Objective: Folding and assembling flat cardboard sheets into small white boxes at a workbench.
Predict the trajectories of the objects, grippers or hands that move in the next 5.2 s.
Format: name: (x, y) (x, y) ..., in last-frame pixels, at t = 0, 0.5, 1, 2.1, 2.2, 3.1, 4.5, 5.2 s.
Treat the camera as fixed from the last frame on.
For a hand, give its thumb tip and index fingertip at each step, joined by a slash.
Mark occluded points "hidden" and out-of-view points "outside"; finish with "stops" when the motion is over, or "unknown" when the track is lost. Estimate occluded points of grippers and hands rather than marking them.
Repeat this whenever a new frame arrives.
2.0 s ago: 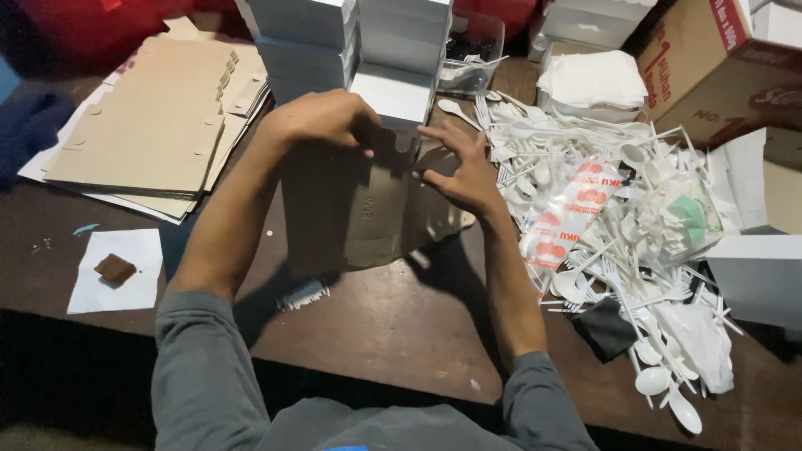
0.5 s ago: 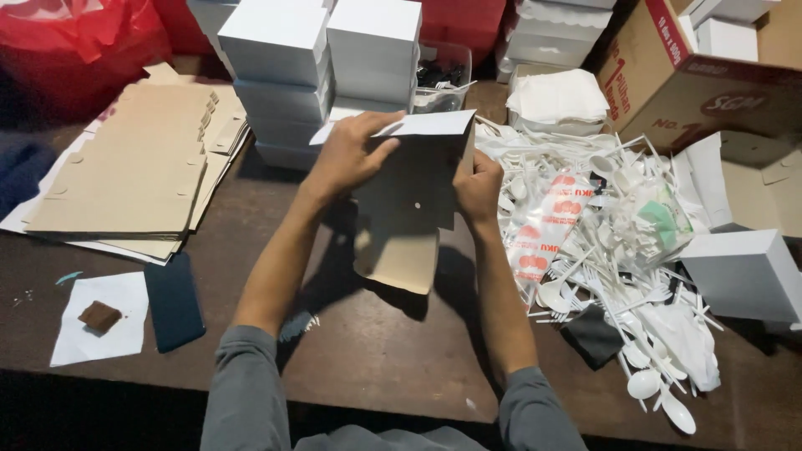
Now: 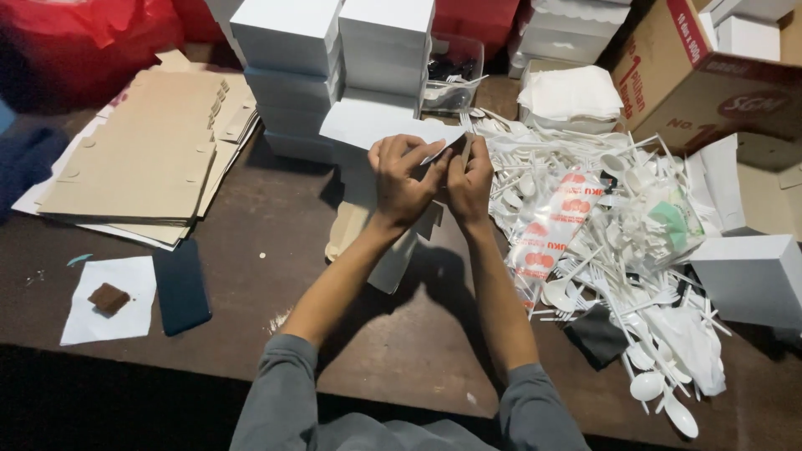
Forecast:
white and brown cardboard box blank: (388, 194) (388, 199) (390, 200) (393, 195) (397, 197) (412, 209) (393, 212) (385, 238)
left hand: (447, 155)/(443, 148) (426, 159)/(419, 160) (428, 173)/(402, 161) (402, 158)/(396, 153) (405, 158)/(399, 155) (409, 166)/(411, 167) (418, 163)/(416, 166) (433, 189)/(430, 171)
right hand: (459, 148)/(455, 144) (444, 154)/(440, 158) (439, 159)/(434, 163) (432, 156)/(430, 160) (428, 159)/(423, 163) (428, 156)/(425, 162) (430, 154)/(428, 155) (450, 157)/(448, 157)

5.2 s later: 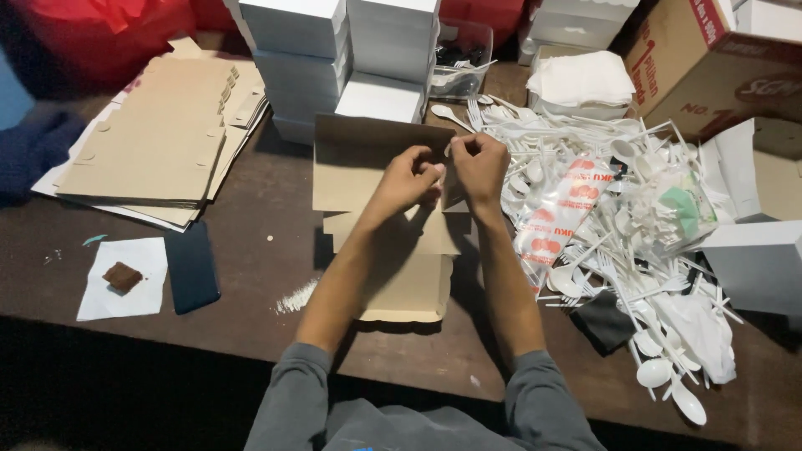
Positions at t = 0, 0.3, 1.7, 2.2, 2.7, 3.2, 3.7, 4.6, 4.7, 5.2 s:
white and brown cardboard box blank: (391, 219) (426, 231) (426, 235) (427, 232) (427, 230) (427, 229) (431, 228) (432, 233) (430, 231) (401, 220)
left hand: (439, 170)/(436, 152) (337, 116)/(337, 111) (385, 156)/(378, 144) (399, 155)/(387, 147) (399, 156)/(390, 149) (401, 156)/(395, 149) (400, 154)/(398, 151) (403, 162)/(410, 131) (393, 165)/(399, 130) (342, 164)/(355, 136)
right hand: (457, 138)/(455, 139) (479, 142)/(479, 144) (418, 161)/(430, 142) (419, 150)/(416, 134) (417, 154)/(416, 136) (422, 150)/(414, 132) (408, 160)/(408, 135) (408, 167)/(429, 161) (406, 171)/(419, 157) (442, 186)/(457, 155)

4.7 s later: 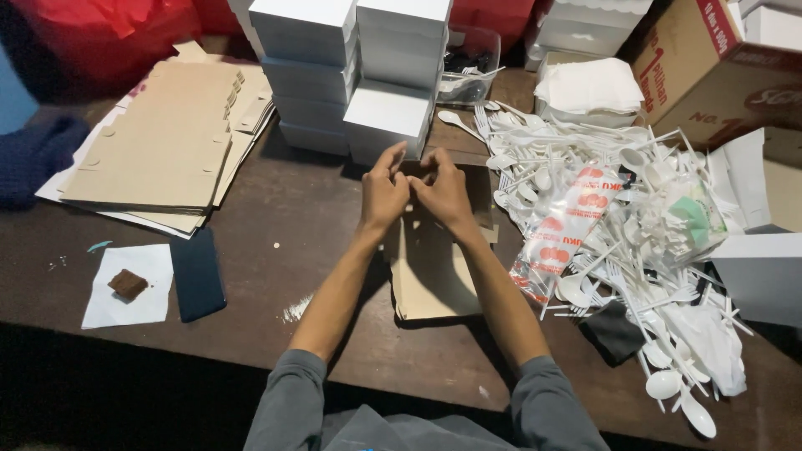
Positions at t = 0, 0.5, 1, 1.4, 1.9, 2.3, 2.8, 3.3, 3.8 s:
white and brown cardboard box blank: (436, 241) (406, 229) (391, 233) (406, 248) (405, 248) (408, 237) (408, 237) (410, 231) (414, 229)
left hand: (399, 174)/(405, 139) (347, 173)/(360, 145) (338, 168)/(351, 147) (384, 181)/(363, 151) (368, 223)/(350, 243) (355, 216)/(349, 205) (362, 226)/(366, 211) (372, 220)/(366, 202) (377, 215)/(371, 213)
right hand: (412, 179)/(425, 166) (448, 195)/(462, 163) (444, 235)/(440, 213) (450, 233)/(455, 194) (451, 233)/(453, 217) (442, 225)/(449, 189) (444, 218)/(443, 206) (450, 217)/(450, 198) (456, 223)/(453, 217)

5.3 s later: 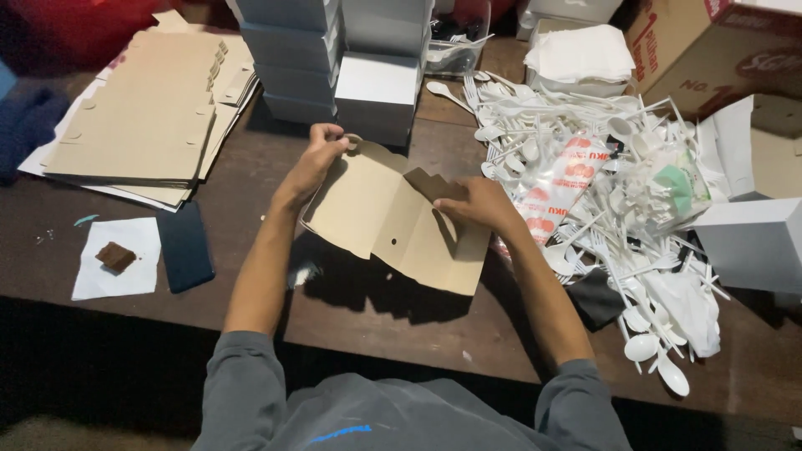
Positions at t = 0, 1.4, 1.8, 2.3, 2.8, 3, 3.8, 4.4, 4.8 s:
white and brown cardboard box blank: (399, 219) (412, 215) (405, 224) (401, 230) (409, 235) (406, 230) (405, 233) (405, 235) (397, 235)
left hand: (351, 144)/(344, 133) (393, 189)/(390, 186) (397, 196)/(399, 190) (403, 190)/(404, 189) (396, 175)/(395, 181) (390, 173)/(388, 178) (388, 176)/(381, 185) (386, 182)/(384, 186) (381, 184)/(380, 186)
right hand: (433, 203)/(450, 194) (433, 192)/(440, 194) (426, 191)/(425, 188) (427, 192)/(431, 192) (433, 195)/(428, 178) (431, 206)/(425, 189) (414, 202)/(420, 196) (416, 198)/(424, 191) (448, 168)/(448, 159)

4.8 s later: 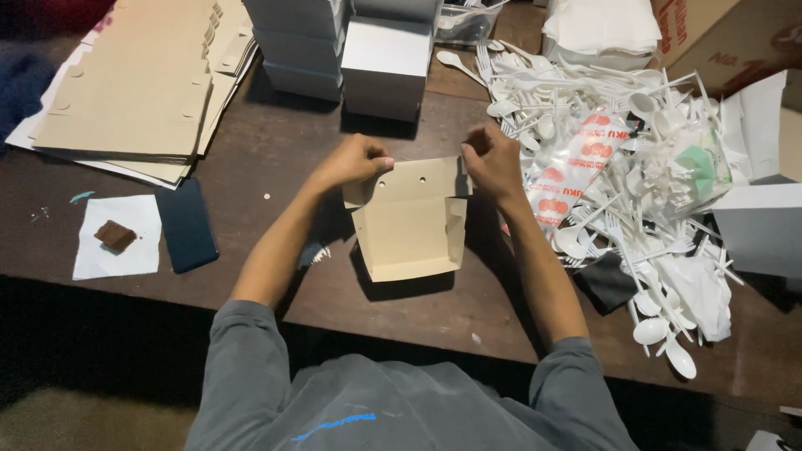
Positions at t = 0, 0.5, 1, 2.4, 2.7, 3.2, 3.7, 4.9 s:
white and brown cardboard box blank: (409, 217) (405, 214) (408, 205) (411, 169) (409, 172) (406, 172) (402, 175) (378, 179)
left hand: (393, 163)/(391, 166) (388, 162)/(386, 162) (366, 152)/(360, 139) (364, 173)/(369, 145) (368, 167)/(373, 152) (366, 172)/(366, 146) (364, 160)/(346, 139) (419, 183)/(420, 182)
right hand: (463, 147)/(464, 137) (468, 164)/(472, 156) (464, 162)/(459, 146) (457, 173)/(452, 140) (456, 171)/(450, 147) (449, 167)/(452, 147) (440, 175)/(442, 166) (430, 186)/(445, 149)

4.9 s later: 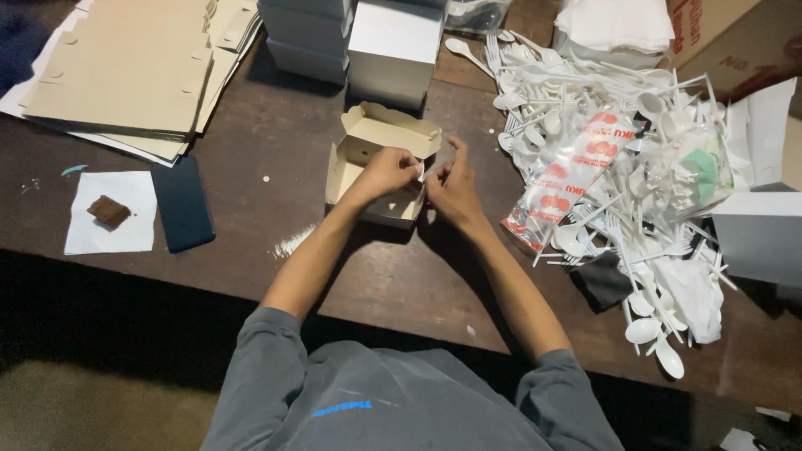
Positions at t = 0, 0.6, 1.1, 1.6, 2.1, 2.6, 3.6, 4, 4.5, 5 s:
white and brown cardboard box blank: (380, 167) (388, 156) (397, 151) (395, 149) (397, 151) (406, 156) (409, 163) (421, 168) (430, 167) (437, 164)
left hand: (421, 173)/(422, 172) (419, 144)/(420, 140) (423, 138)/(424, 138) (422, 137)/(424, 139) (426, 133)/(429, 140) (429, 142)/(434, 147) (458, 173)/(451, 166) (372, 137)/(358, 139) (380, 162)/(381, 174) (382, 162)/(385, 168)
right hand: (432, 176)/(450, 140) (449, 150)/(476, 102) (449, 142)/(439, 132) (446, 140)/(441, 133) (442, 134)/(434, 124) (441, 137)/(444, 124) (457, 151)/(458, 137) (468, 154)/(467, 148) (380, 159)/(391, 171) (401, 162)/(403, 165)

